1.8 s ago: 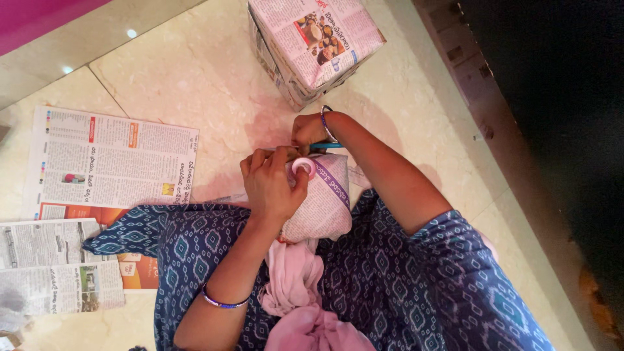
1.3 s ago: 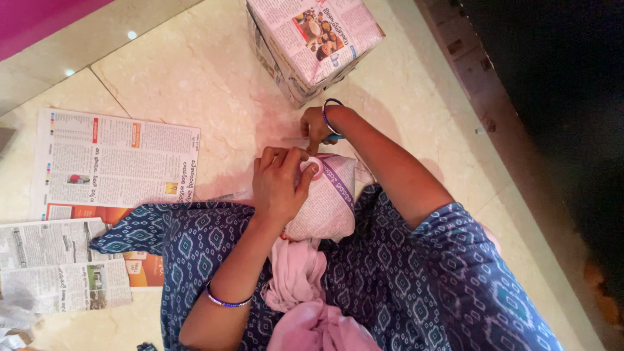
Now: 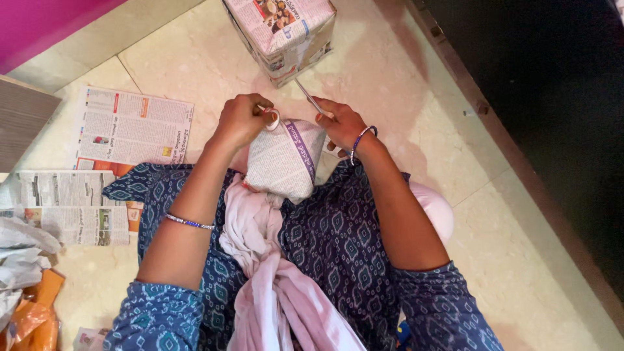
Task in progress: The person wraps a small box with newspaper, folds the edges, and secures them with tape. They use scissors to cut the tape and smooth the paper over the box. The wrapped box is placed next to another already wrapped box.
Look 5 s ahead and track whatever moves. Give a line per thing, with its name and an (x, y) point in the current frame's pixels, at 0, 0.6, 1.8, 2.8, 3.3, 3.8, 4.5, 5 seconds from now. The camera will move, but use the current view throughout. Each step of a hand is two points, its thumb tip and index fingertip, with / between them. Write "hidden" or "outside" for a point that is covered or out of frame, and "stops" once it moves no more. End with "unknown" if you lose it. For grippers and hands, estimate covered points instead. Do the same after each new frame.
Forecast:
small newspaper-wrapped box: (286, 159) (285, 183) (277, 179) (278, 167) (278, 167) (278, 167) (278, 167) (284, 149)
blue-handled scissors: (316, 104) (291, 128) (311, 138) (312, 170) (312, 165) (302, 161) (306, 154) (268, 103)
small red-and-white tape roll: (270, 119) (265, 154) (266, 150) (261, 150) (258, 147) (260, 145) (267, 145) (266, 145)
left hand: (274, 118)/(268, 108) (272, 162)/(264, 141) (268, 158)/(261, 152) (259, 147)/(257, 145) (256, 144)/(255, 138) (265, 149)/(262, 141) (265, 138)/(267, 136) (258, 141)/(267, 134)
right hand: (321, 122)/(315, 103) (309, 131)/(305, 111) (329, 174)/(320, 174) (340, 173)/(345, 200) (340, 171)/(343, 196) (324, 168)/(329, 191) (331, 157)/(327, 188) (293, 119)/(290, 93)

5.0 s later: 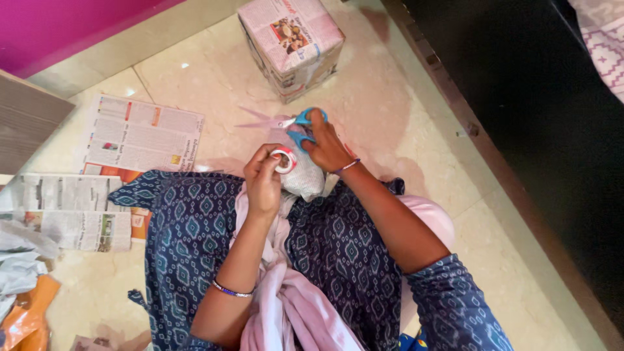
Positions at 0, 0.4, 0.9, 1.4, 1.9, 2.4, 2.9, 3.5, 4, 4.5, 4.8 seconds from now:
blue-handled scissors: (285, 123) (279, 140) (328, 96) (355, 149) (350, 133) (323, 133) (338, 129) (320, 152) (307, 157) (205, 213) (188, 190)
small red-and-white tape roll: (283, 161) (295, 173) (292, 171) (299, 168) (310, 193) (305, 201) (289, 209) (285, 184) (272, 187) (180, 227) (173, 213)
left hand: (276, 156)/(284, 151) (287, 166)/(296, 159) (285, 166)/(295, 162) (297, 162)/(307, 157) (310, 185)/(324, 178) (310, 181)/(317, 190) (297, 188)/(306, 192) (284, 171)/(293, 166) (262, 163)/(279, 168) (162, 221)/(162, 222) (155, 217)/(156, 212)
right hand: (307, 139)/(306, 115) (306, 143)/(302, 127) (325, 123)/(330, 111) (315, 163)/(342, 143) (324, 160)/(346, 136) (323, 167)/(335, 139) (332, 166)/(353, 140) (330, 171)/(342, 154) (325, 171)/(338, 158) (245, 251)/(238, 212) (253, 217)/(249, 193)

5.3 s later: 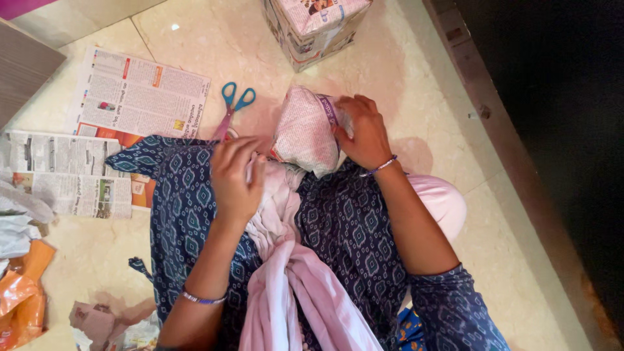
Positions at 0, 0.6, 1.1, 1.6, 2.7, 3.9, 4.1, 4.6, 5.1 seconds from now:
small newspaper-wrapped box: (309, 130) (318, 124) (313, 129) (309, 99) (308, 108) (313, 110) (312, 116) (311, 133) (309, 132)
left hand: (261, 156)/(258, 140) (312, 132)/(302, 97) (296, 120)/(286, 102) (282, 129)/(276, 97) (292, 134)/(278, 104) (295, 131)/(279, 111) (284, 101)/(281, 82) (292, 107)/(296, 94) (305, 121)/(298, 93)
right hand: (334, 130)/(338, 105) (327, 133)/(351, 82) (325, 126)/(337, 99) (338, 137)/(350, 82) (336, 128)/(343, 119) (330, 110)/(334, 82) (339, 122)/(347, 116) (335, 128)/(329, 104) (327, 122)/(323, 101)

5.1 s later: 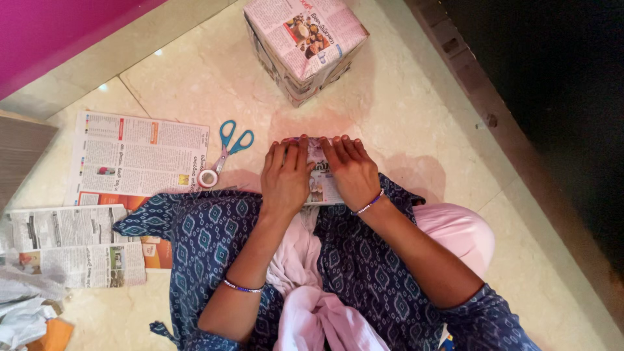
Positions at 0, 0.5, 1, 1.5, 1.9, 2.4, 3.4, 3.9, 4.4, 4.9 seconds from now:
small newspaper-wrapped box: (317, 173) (318, 167) (322, 158) (326, 156) (321, 172) (330, 175) (328, 172) stops
blue-handled scissors: (224, 154) (224, 154) (225, 141) (226, 142) (317, 144) (355, 160) (347, 150) (357, 136) (368, 146) (413, 140)
small red-and-white tape roll: (208, 178) (208, 178) (208, 178) (211, 165) (278, 144) (329, 152) (320, 148) stops
left hand: (313, 165)/(303, 139) (314, 169)/(293, 140) (330, 171)/(298, 136) (319, 161)/(301, 136) (313, 162)/(301, 145) (326, 168)/(309, 138) (318, 159)/(317, 145) (321, 160)/(322, 146) stops
right hand: (335, 162)/(328, 141) (329, 156)/(313, 139) (213, 148)/(212, 144) (225, 139)/(220, 137) (328, 157)/(323, 143) (354, 171)/(352, 158) (349, 157)/(348, 143) (370, 139)/(365, 134) (362, 148)/(362, 146) (417, 119)/(407, 135)

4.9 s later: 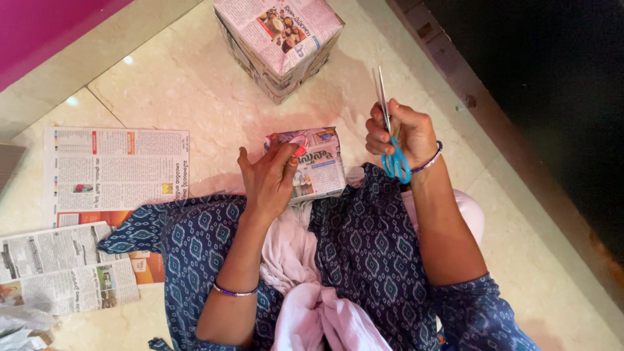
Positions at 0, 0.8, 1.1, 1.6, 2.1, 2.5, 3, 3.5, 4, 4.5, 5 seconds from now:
small newspaper-wrapped box: (311, 165) (314, 166) (313, 167) (312, 168) (312, 169) (310, 167) (308, 171) (301, 174) stops
blue-handled scissors: (388, 127) (345, 139) (347, 136) (352, 139) (353, 136) (363, 119) (315, 110) (304, 134) (313, 119) (303, 124) (305, 134)
small red-and-white tape roll: (297, 146) (302, 147) (303, 149) (304, 151) (303, 152) (306, 132) (302, 123) (287, 130) (297, 127) (293, 133) (291, 125)
left hand: (296, 156)/(298, 144) (297, 156)/(301, 143) (298, 157)/(301, 147) (300, 158)/(302, 150) (300, 160)/(303, 147) (300, 170)/(300, 134) (288, 166)/(296, 128) (287, 158)/(261, 122) (288, 162)/(268, 124) (287, 161)/(270, 125) (286, 160)/(276, 142)
right hand: (391, 105)/(382, 122) (314, 144)/(312, 141) (317, 144)/(316, 141) (322, 154)/(324, 142) (324, 140)/(329, 134) (335, 122)/(341, 107) (310, 114)/(313, 108) (296, 136)/(298, 127) (305, 123)/(310, 118) (294, 130)/(301, 123) (297, 141)/(295, 128)

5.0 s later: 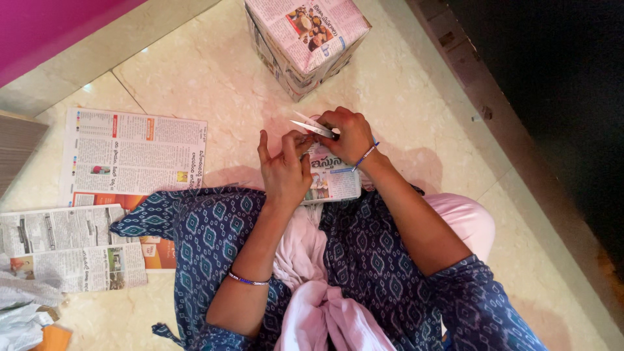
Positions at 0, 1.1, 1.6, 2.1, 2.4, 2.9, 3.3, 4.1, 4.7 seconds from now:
blue-handled scissors: (327, 132) (336, 162) (333, 165) (304, 148) (291, 143) (293, 141) (305, 138) (386, 127) (372, 139)
left hand: (307, 156)/(299, 137) (304, 156)/(297, 138) (303, 155)/(296, 135) (290, 132)/(294, 148) (264, 131)/(284, 133) (272, 130)/(279, 140) (284, 129)/(295, 135) (327, 118)/(319, 120) (320, 123)/(319, 127)
right hand: (318, 138)/(318, 125) (340, 166)/(332, 152) (336, 171)/(327, 153) (320, 158)/(310, 136) (332, 163)/(330, 143) (336, 152)/(338, 136) (331, 150)/(333, 128) (402, 153)/(415, 141) (398, 152)/(405, 154)

